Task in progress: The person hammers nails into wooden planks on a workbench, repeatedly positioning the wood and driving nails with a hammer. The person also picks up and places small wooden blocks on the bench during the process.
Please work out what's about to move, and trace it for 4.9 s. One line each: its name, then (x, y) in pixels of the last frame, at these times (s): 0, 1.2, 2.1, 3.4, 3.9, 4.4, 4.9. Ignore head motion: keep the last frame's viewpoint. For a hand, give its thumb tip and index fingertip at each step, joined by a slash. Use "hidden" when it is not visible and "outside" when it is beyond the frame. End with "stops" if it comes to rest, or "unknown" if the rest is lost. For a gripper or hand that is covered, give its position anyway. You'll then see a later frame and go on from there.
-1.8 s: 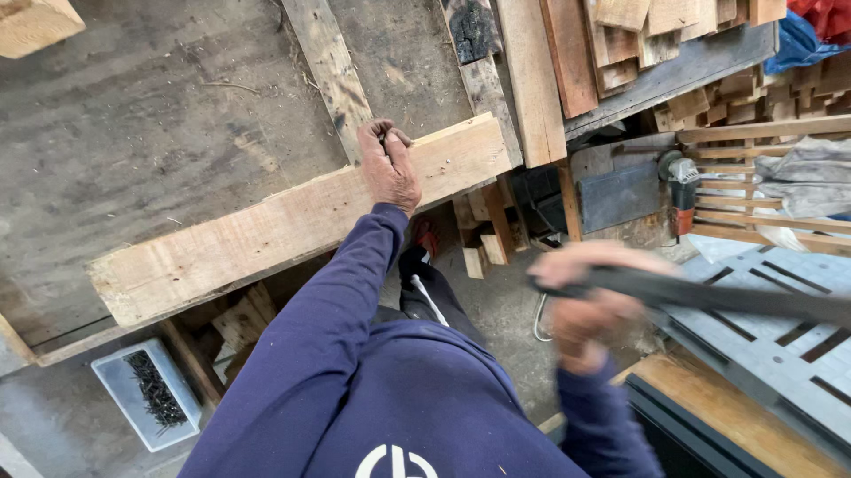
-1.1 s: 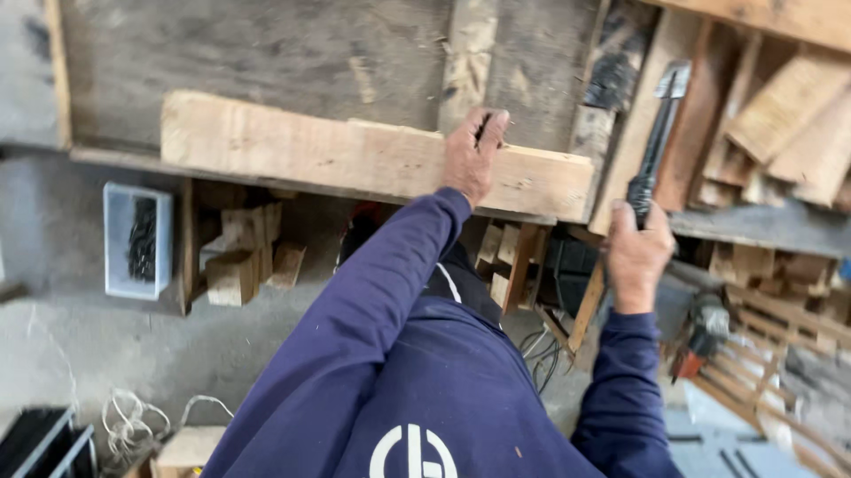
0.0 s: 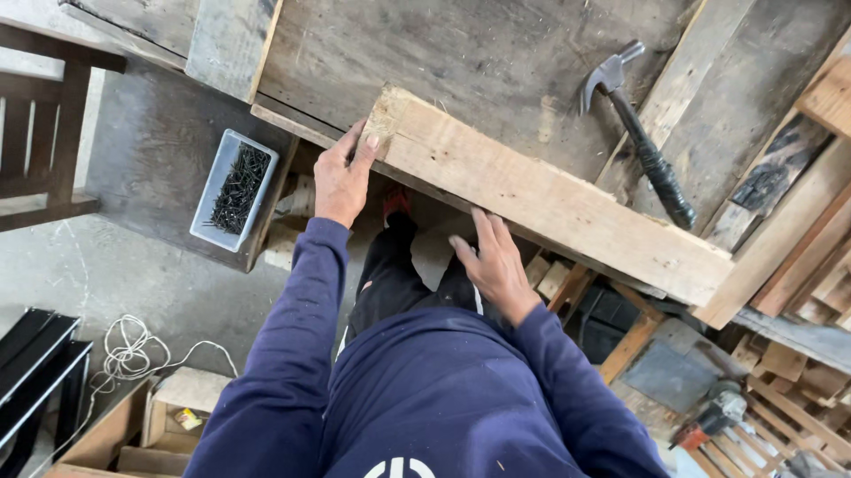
long pale wooden plank: (545, 199) (556, 204) (558, 213) (565, 215) stops
short wooden block: (396, 98) hidden (451, 125) (455, 125) stops
left hand: (376, 136)/(365, 119) (390, 187)/(413, 92) (394, 157)/(380, 122) (395, 156)/(388, 125) (396, 156)/(389, 132) (389, 192)/(406, 97) (380, 170)/(406, 97)
right hand: (451, 245)/(468, 208) (430, 198)/(420, 184) (422, 198)/(430, 183) (434, 183)/(460, 168) (433, 190)/(454, 176) (437, 185)/(464, 167) (439, 181)/(464, 164)

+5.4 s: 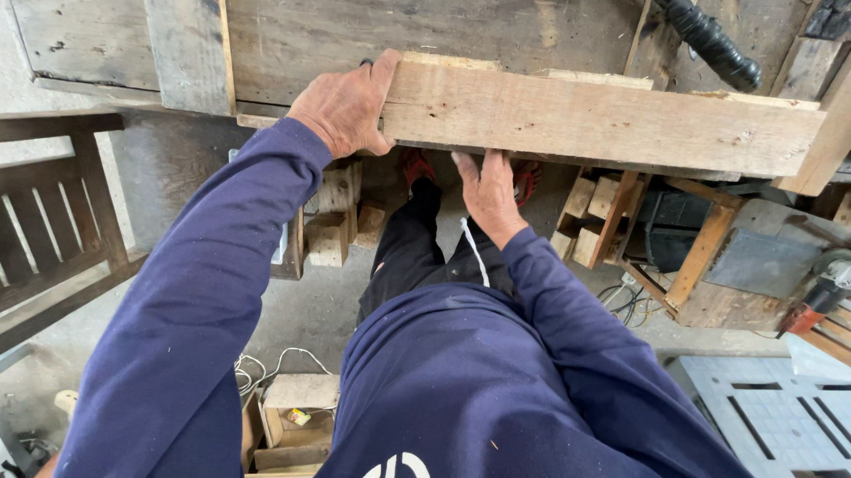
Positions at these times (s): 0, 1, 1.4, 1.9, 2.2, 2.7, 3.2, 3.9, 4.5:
claw hammer: (694, 29) outside outside (552, 165) (534, 179) (551, 190) (548, 195) (790, 323) outside
long pale wooden plank: (598, 119) (572, 119) (572, 119) (594, 121) (589, 123) (592, 123) (591, 126) (581, 123) (578, 121)
bunch of nails: hidden (488, 132) (464, 149) (442, 79) (452, 97) (455, 111) (434, 85) (400, 55) (395, 47)
left hand: (385, 144)/(389, 52) (473, 110)/(478, 95) (443, 133)/(439, 134) (471, 81)/(463, 69) (479, 104)/(475, 91) (479, 119)/(479, 104) (448, 79)/(459, 67) (405, 29)/(400, 20) (400, 25)/(404, 9)
right hand: (451, 148)/(483, 116) (657, 44)/(689, 7) (688, 38)/(705, 34) (536, 238)/(535, 233) (523, 238)/(523, 242) (533, 259)/(529, 260) (538, 255)/(531, 255) (709, 318)/(662, 277) (758, 345)/(706, 265)

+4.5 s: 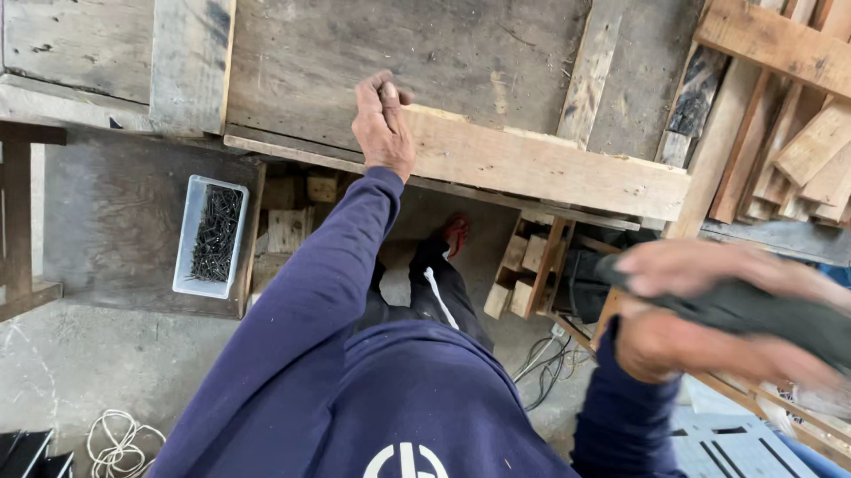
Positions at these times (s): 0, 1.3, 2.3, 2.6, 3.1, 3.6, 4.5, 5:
claw hammer: (758, 316) (487, 182) (473, 148) (768, 67) outside outside (487, 97) (524, 193)
long pale wooden plank: (529, 165) (537, 164) (530, 156) (521, 159) (526, 157) (523, 155) (528, 148) (544, 154)
bunch of nails: (382, 96) (378, 136) hidden hidden hidden hidden hidden (450, 119)
left hand: (389, 78)/(391, 68) (393, 119)/(383, 109) (341, 120)/(332, 122) (338, 126)/(334, 129) (335, 124)/(332, 129) (335, 128)/(329, 131) (324, 129)/(317, 136) (486, 124)/(487, 118)
right hand: (676, 314)/(634, 259) (499, 230)/(499, 236) (516, 188)/(521, 195) (718, 127)/(623, 108) (843, 51)/(666, 68) (745, 15)/(644, 14) (531, 127)/(538, 127) (536, 241)/(531, 239)

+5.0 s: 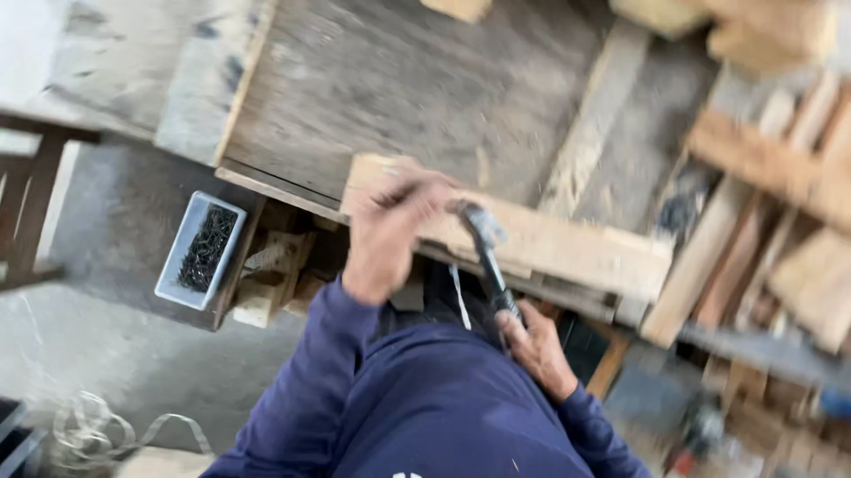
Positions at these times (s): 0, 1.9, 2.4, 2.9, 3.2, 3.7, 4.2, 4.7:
claw hammer: (489, 266) (700, 257) (668, 291) stops
long pale wooden plank: (512, 232) (512, 232) (499, 222) (483, 224) (476, 223) (476, 223) (476, 223) (469, 214)
bunch of nails: (396, 195) hidden hidden (395, 242) hidden hidden hidden (392, 243)
short wooden block: hidden (500, 264) (500, 264) (503, 202) (497, 197) (471, 255) stops
short wooden block: (401, 169) (401, 169) (388, 153) (377, 146) stops
left hand: (428, 206)/(433, 200) outside (404, 213)/(396, 229) (400, 210)/(402, 221) (439, 255)/(429, 241) (439, 252)/(429, 245) (436, 245)/(425, 241) (405, 219)/(402, 226)
right hand: (501, 312)/(500, 308) (671, 272)/(698, 255) (652, 269)/(647, 257) (642, 292)/(634, 279) (563, 321)/(561, 316) (491, 285)/(513, 264) (484, 298)/(503, 274) (557, 282)/(547, 277)

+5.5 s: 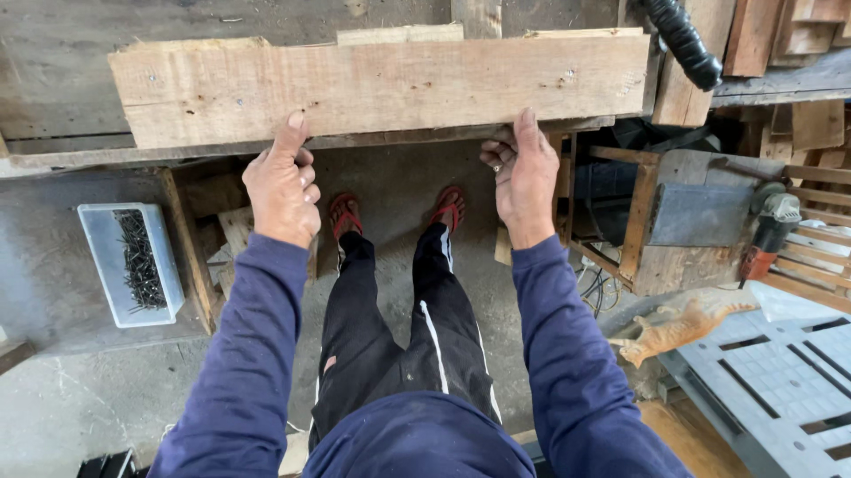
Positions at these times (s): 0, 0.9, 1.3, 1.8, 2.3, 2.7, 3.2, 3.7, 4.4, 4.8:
long pale wooden plank: (383, 88) (394, 99) (416, 100) (420, 98) (397, 100) (395, 101) (396, 100) (399, 103) (392, 98) (388, 97)
short wooden block: (399, 35) (411, 48) (419, 47) (422, 48) (406, 47) (401, 50) (407, 48) stops
short wooden block: (194, 44) (183, 60) stops
left hand: (294, 122)/(302, 145) (373, 78)/(347, 53) (397, 76)/(370, 33) (406, 73)/(375, 39) (372, 67)/(345, 19) (363, 70)/(339, 39) (364, 174)/(349, 43) (355, 149)/(346, 51) (361, 164)/(348, 40) (372, 169)/(352, 34)
right hand: (530, 118)/(510, 126) (434, 159)/(461, 121) (295, 202)/(307, 144) (293, 164)/(309, 151) (437, 162)/(472, 118) (417, 142)/(442, 107) (434, 145)/(450, 135) (486, 119)/(481, 146) (428, 165)/(462, 117) (420, 164)/(454, 109)

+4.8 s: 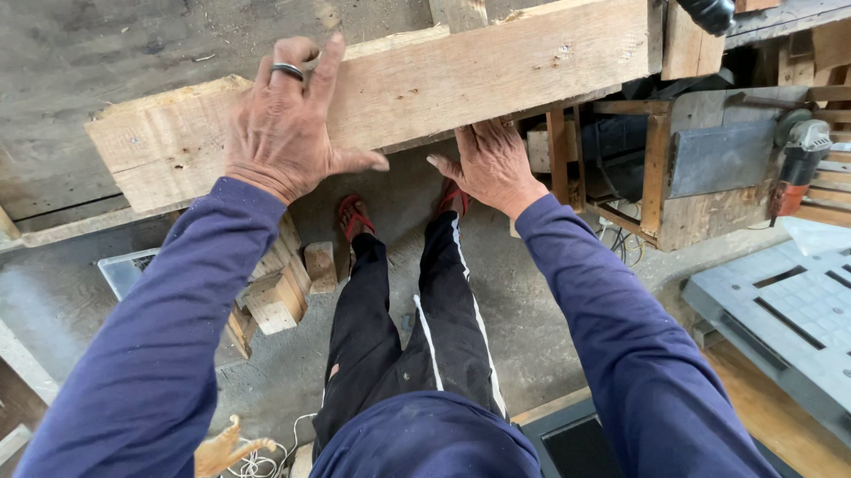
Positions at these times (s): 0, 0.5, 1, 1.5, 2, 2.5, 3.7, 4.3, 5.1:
claw hammer: (707, 13) (707, 13) (707, 13) (707, 13) (707, 13) (707, 13) outside (508, 186) (507, 190)
bunch of nails: hidden hidden hidden hidden hidden hidden (455, 166) (434, 73) (435, 95)
left hand: (376, 173)/(330, 36) (249, 50)/(261, 38) (278, 46)/(264, 2) (352, 126)/(325, 63) (358, 171)/(337, 70) (359, 163)/(346, 71) (421, 133)/(436, 130) (453, 84)/(446, 67) (456, 106)/(443, 97)
right hand: (423, 158)/(448, 94) (309, 228)/(315, 166) (285, 195)/(291, 140) (447, 186)/(451, 160) (344, 78)/(334, 22) (317, 52)/(327, 51) (662, 46)/(656, 50) (488, 261)/(485, 258) (500, 267)/(492, 266)

